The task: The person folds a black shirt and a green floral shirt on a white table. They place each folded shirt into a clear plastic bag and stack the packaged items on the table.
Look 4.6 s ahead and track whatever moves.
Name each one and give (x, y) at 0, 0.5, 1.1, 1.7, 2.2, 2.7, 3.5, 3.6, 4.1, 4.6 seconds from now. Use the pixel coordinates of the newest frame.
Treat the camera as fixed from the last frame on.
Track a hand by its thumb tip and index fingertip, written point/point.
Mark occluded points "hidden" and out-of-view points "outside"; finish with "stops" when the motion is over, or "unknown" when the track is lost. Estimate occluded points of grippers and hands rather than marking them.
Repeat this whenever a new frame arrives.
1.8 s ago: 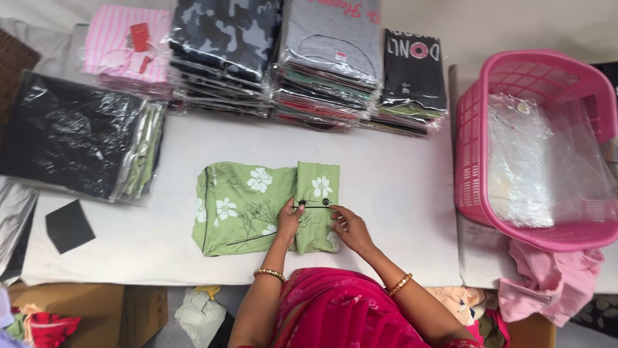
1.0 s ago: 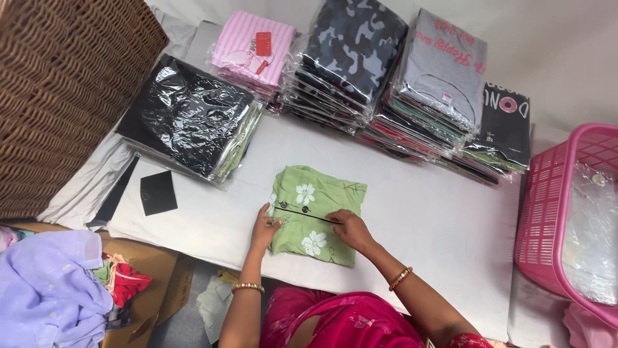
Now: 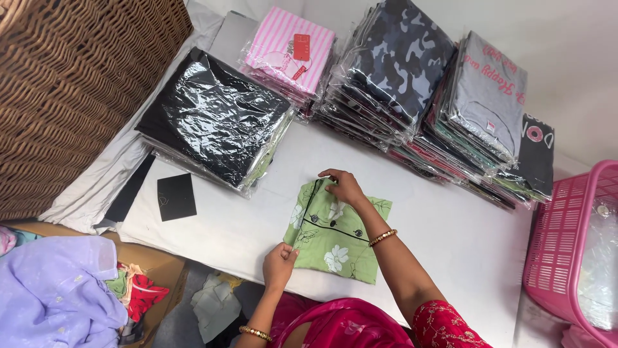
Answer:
green floral shirt: (338, 232) (339, 230) (337, 229) (328, 231) (327, 235) (332, 234) (340, 233) (341, 234) (381, 222) (375, 227)
left hand: (298, 252)/(292, 254) (297, 249)/(288, 249) (286, 252)/(277, 251) (353, 275)/(352, 281) (366, 287)/(364, 295) (296, 272)/(296, 266) (298, 252)/(278, 245) (300, 250)/(280, 242) (340, 236)/(340, 224) (337, 278)/(349, 271)
right hand: (326, 188)/(321, 174) (321, 181)/(317, 168) (355, 193)/(356, 182) (374, 213)/(380, 206) (385, 217)/(390, 212) (346, 191)/(345, 181) (316, 192)/(308, 175) (321, 194)/(313, 181) (421, 197)/(423, 184) (416, 269)/(414, 264)

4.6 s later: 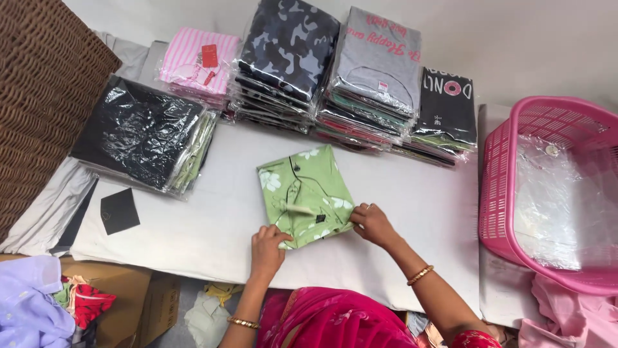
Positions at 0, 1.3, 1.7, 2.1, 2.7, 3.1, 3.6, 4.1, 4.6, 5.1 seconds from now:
green floral shirt: (306, 195) (312, 208) (312, 206) (309, 205) (317, 204) (317, 204) (317, 204) (317, 204) (312, 197) (311, 204)
clear plastic bag: hidden hidden hidden hidden hidden hidden (544, 195) (545, 175) (354, 218) (314, 201)
left hand: (281, 249)/(291, 240) (275, 206)/(278, 203) (282, 203)/(286, 193) (289, 203)/(291, 189) (281, 226)/(268, 204) (274, 236)/(259, 213) (284, 259)/(278, 230) (296, 256)/(293, 230) (287, 227)/(294, 220) (284, 241)/(273, 226)
right hand: (355, 226)/(351, 221) (334, 169)/(339, 159) (337, 186)/(344, 172) (338, 204)/(340, 187) (372, 216)/(373, 205) (523, 184)/(545, 180) (514, 194)/(516, 187) (493, 192)/(495, 193) (339, 269)/(337, 266) (328, 275)/(327, 272)

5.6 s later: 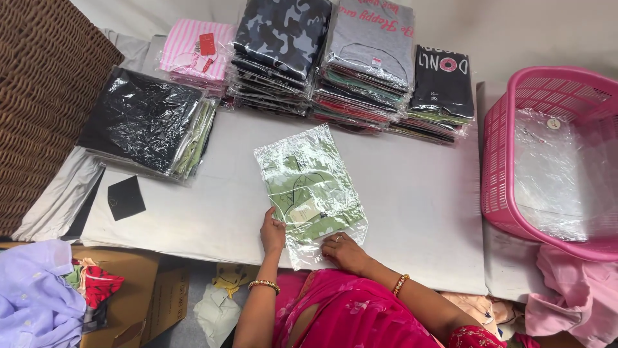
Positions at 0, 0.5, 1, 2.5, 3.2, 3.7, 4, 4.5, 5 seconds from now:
green floral shirt: (311, 191) (311, 191) (309, 187) (314, 177) (336, 184) (360, 195) (379, 188) (375, 192) (376, 196)
clear plastic bag: (310, 195) (304, 193) (250, 179) (251, 183) (255, 176) (256, 174) (259, 182) (259, 178) (238, 171)
left hand: (283, 224)/(274, 208) (273, 222)/(263, 205) (239, 217)/(223, 206) (335, 209)/(318, 187) (303, 237)/(299, 220) (282, 225)/(286, 210) (305, 228)/(304, 212) (301, 224)/(301, 200) (289, 194)/(290, 188)
right hand: (328, 258)/(325, 254) (360, 209)/(362, 200) (347, 196)/(359, 183) (336, 199)/(325, 183) (356, 198)/(352, 183) (383, 210)/(382, 193) (396, 204)/(393, 185) (394, 208)/(393, 189) (394, 211)/(393, 192)

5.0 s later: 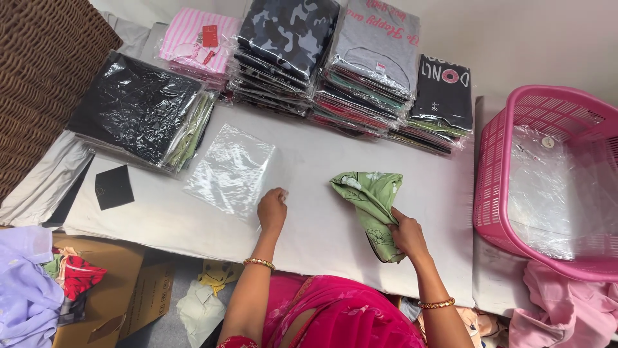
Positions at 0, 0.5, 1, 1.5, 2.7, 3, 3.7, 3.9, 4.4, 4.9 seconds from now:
green floral shirt: (373, 210) (370, 209) (367, 201) (322, 183) (365, 207) (347, 194) (327, 227) (325, 228) (336, 209) (328, 199)
clear plastic bag: (232, 174) (215, 200) (265, 175) (257, 171) (260, 180) (254, 177) (271, 177) (284, 174) (292, 174) (299, 174)
left hand: (283, 201)/(285, 195) (244, 214)/(242, 215) (326, 242)/(327, 243) (280, 227)/(287, 209) (283, 226)/(292, 214) (283, 229)/(294, 208) (292, 223)/(312, 192) (297, 218)/(318, 188) (306, 215)/(331, 189) (319, 223)/(346, 200)
right hand: (390, 226)/(389, 207) (387, 225)/(387, 207) (385, 216)/(382, 196) (356, 209)/(346, 187) (400, 233)/(384, 208) (382, 225)/(366, 203) (359, 243)/(344, 224) (359, 244)/(340, 229) (368, 230)/(354, 209) (363, 224)/(350, 201)

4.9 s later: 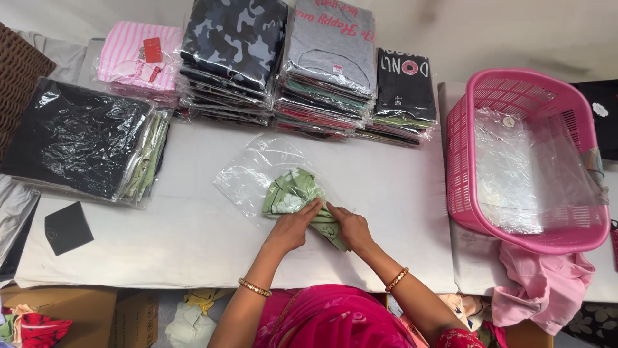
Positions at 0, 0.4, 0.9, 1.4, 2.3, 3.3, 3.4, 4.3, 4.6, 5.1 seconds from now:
green floral shirt: (304, 204) (303, 203) (308, 218) (306, 220) (307, 222) (308, 215) (308, 215) (309, 222) (299, 211) (299, 209)
clear plastic bag: (270, 184) (270, 187) (272, 187) (272, 186) (271, 187) (275, 188) (275, 188) (283, 196) stops
left hand: (297, 231)/(322, 204) (302, 229)/(319, 209) (307, 243)/(319, 226) (305, 239)/(317, 218) (305, 240)/(317, 217) (308, 246)/(315, 226) (311, 256)/(315, 239) (324, 264)/(324, 271) (330, 247)/(333, 255) (317, 241)/(325, 227)
right hand: (342, 225)/(326, 203) (331, 231)/(327, 222) (314, 250)/(311, 242) (300, 219)/(297, 195) (302, 202)/(307, 188) (302, 230)/(295, 208) (299, 246)/(291, 227) (352, 230)/(359, 216) (334, 247)/(338, 228) (342, 253)/(329, 235)

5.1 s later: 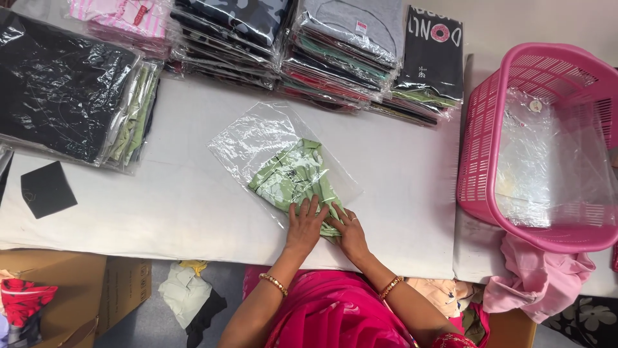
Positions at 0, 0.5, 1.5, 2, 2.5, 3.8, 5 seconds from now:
green floral shirt: (297, 185) (301, 189) (285, 171) (289, 174) (294, 176) (304, 173) (305, 176)
clear plastic bag: (282, 167) (280, 163) (292, 177) (295, 175) (296, 175) (306, 172) (308, 182)
left hand: (314, 220)/(324, 207) (310, 214)/(320, 203) (322, 236)/(337, 214) (325, 237)/(337, 216) (324, 242)/(338, 218) (327, 248)/(344, 224) (324, 279)/(330, 272)
right hand: (338, 234)/(326, 215) (343, 239)/(332, 222) (327, 216)/(330, 193) (312, 227)/(313, 208) (306, 192)/(294, 170) (298, 178)/(290, 159) (296, 236)/(282, 212)

